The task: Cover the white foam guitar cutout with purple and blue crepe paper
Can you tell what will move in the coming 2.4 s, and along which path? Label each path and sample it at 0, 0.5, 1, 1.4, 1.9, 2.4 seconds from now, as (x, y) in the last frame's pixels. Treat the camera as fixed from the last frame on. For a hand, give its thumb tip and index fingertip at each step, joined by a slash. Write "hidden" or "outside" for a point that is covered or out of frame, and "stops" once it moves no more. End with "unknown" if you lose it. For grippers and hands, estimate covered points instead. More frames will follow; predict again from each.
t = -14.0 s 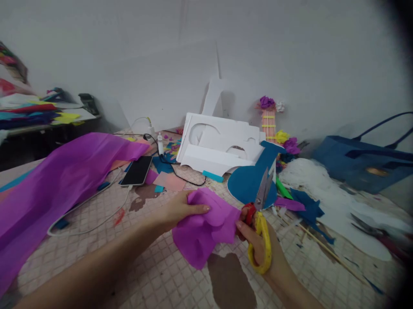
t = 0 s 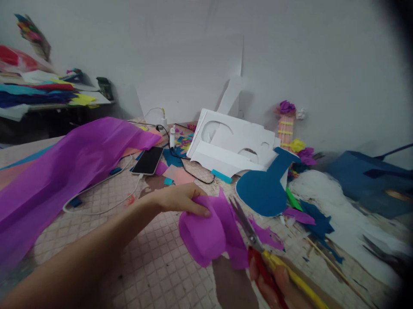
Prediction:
scissors with red and yellow handles: (260, 250) (236, 217) (243, 217) (246, 217) (329, 195) (313, 223)
purple crepe paper guitar shape: (204, 232) (200, 232) (205, 223) (208, 222) (213, 222) (215, 221)
purple crepe paper offcut strip: (239, 249) (250, 268) (257, 268) (258, 270) (311, 203) (308, 218)
left hand: (213, 218)/(208, 220) (197, 222)/(194, 222) (201, 191)/(192, 194) (206, 189)/(201, 191) (210, 184)/(205, 187) (212, 186)/(208, 189)
right hand: (265, 262)/(253, 282) (233, 224)/(235, 215) (245, 223)/(242, 215) (249, 225)/(248, 215) (322, 195)/(327, 194) (315, 218)/(319, 219)

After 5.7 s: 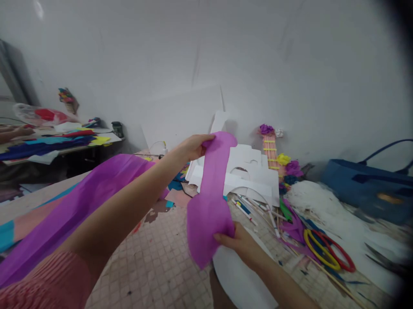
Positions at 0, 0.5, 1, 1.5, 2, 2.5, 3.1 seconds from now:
purple crepe paper guitar shape: (210, 209) (241, 255) (245, 255) (242, 255) (245, 250) (246, 263) (244, 257)
left hand: (215, 138)/(216, 140) (210, 184)/(209, 184) (209, 185)/(207, 184) (200, 191)/(210, 188) (213, 179)/(212, 179) (214, 183)/(214, 179) (203, 187)/(201, 185)
right hand: (215, 238)/(211, 229) (261, 263)/(260, 265) (272, 267)/(272, 254) outside/(246, 294) (277, 275)/(274, 283) (291, 273)/(291, 275) (252, 235)/(252, 234)

